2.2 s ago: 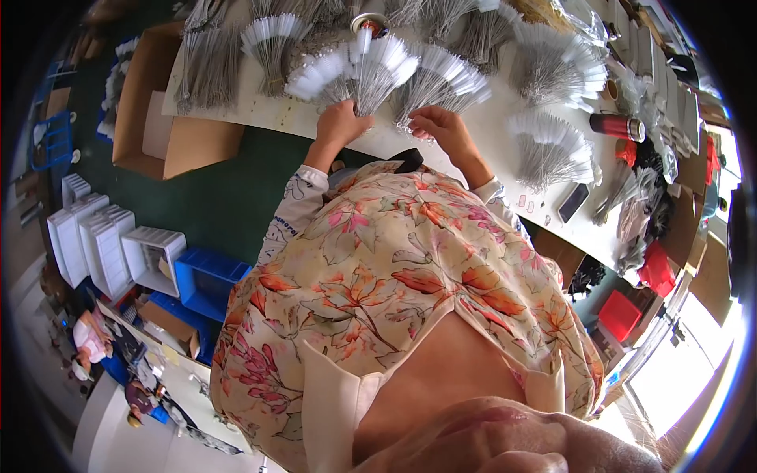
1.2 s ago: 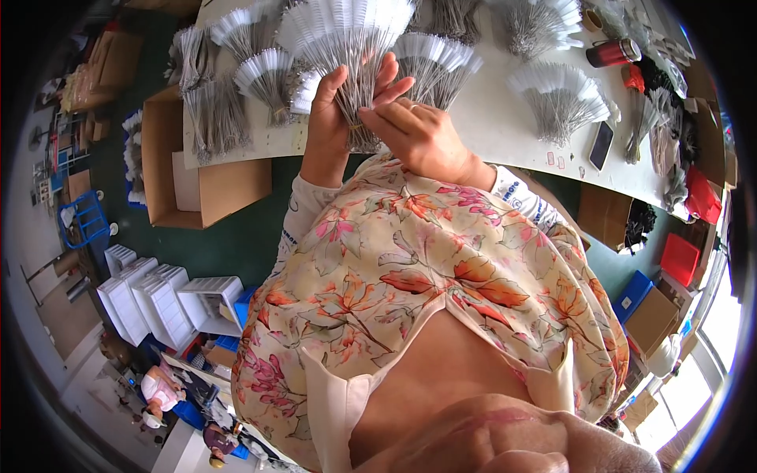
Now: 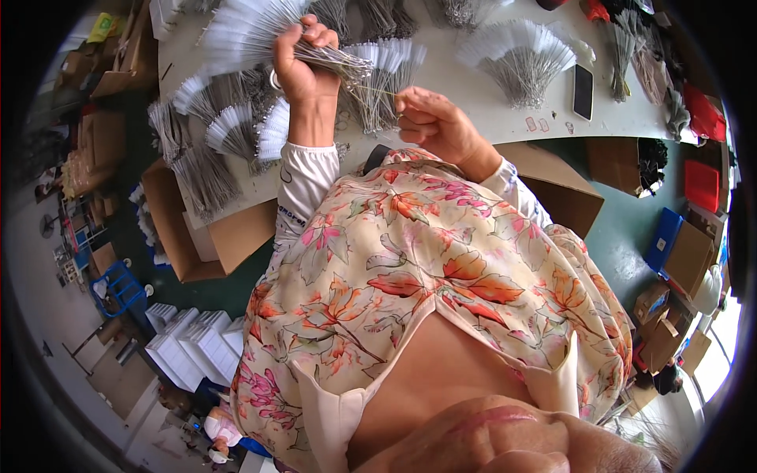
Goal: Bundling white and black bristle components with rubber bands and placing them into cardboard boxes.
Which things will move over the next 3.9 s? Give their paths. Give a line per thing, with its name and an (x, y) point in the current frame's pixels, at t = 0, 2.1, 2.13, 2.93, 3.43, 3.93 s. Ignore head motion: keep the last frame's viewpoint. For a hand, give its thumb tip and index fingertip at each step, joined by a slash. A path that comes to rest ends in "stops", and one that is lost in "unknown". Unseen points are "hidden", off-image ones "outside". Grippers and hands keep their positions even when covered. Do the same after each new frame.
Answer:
large bundle of white wire brushes: (282, 41) (534, 47) (535, 45) (534, 55) stops
smaller bundle of white wire brushes: (274, 130) (274, 130) (274, 130) (263, 105) (603, 87) (587, 80)
left hand: (292, 29)/(296, 24) (351, 142)/(350, 141) (330, 153)/(328, 154) (323, 136)/(320, 119) (604, 117)/(599, 118) (522, 134)/(520, 139)
right hand: (406, 103)/(399, 116) (528, 62)/(545, 62) (530, 60)/(545, 59) (520, 61)/(535, 64) (521, 61)/(538, 60) (525, 62)/(541, 66)

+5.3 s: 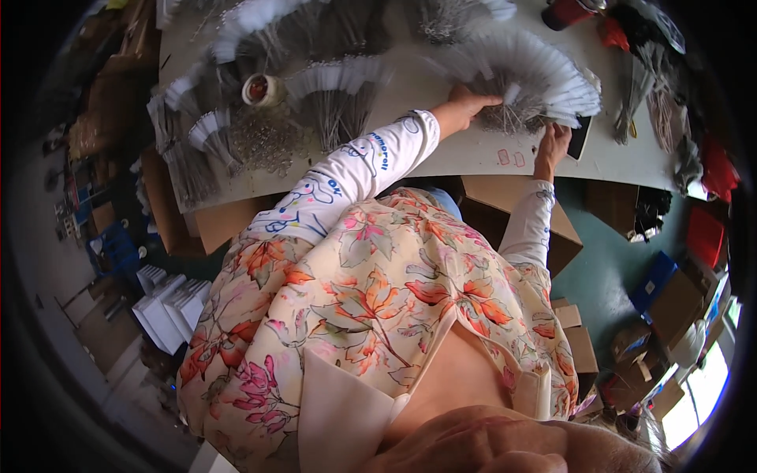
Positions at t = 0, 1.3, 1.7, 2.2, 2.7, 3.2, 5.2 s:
smaller bundle of white wire brushes: (558, 99) hidden (557, 84) stops
single white wire brush: (441, 82) (441, 82) (441, 82) (522, 80) hidden hidden hidden
empty open cardboard box: (503, 215) (503, 215) (503, 215) (503, 215) (503, 215) (503, 215) (289, 217)
left hand: (502, 102)/(480, 90) (291, 212)/(297, 203) (305, 230)/(310, 226) (299, 202)/(305, 199) (299, 203)/(303, 204) (392, 211)/(391, 210) (299, 277)/(300, 277)
right hand: (549, 122)/(562, 121) outside (419, 124)/(416, 109) (512, 97)/(524, 98) (484, 247)/(486, 248) (388, 345)/(392, 344) (456, 294)/(459, 290)

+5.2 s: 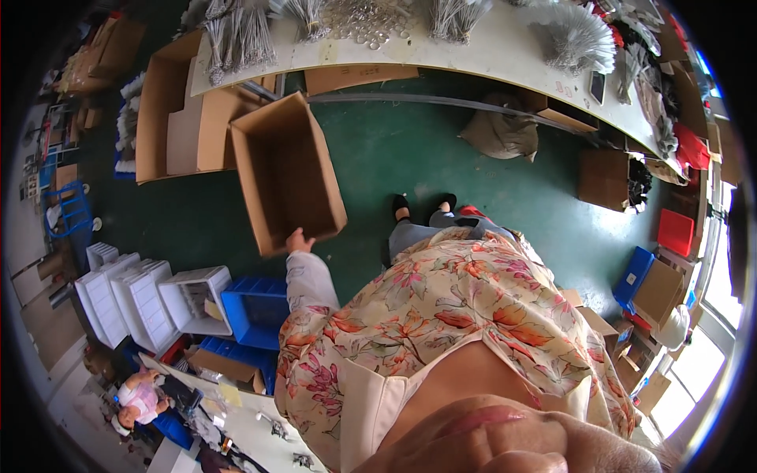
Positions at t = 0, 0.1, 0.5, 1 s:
empty open cardboard box: (287, 175) (291, 179) (276, 186) (276, 186)
left hand: (307, 224)/(306, 225) (346, 200)/(348, 199) (399, 209)/(400, 205) (390, 241)/(392, 244)
right hand: (513, 229)/(512, 228) (513, 223)/(513, 222) (532, 264)/(533, 263) (569, 253)/(568, 250)

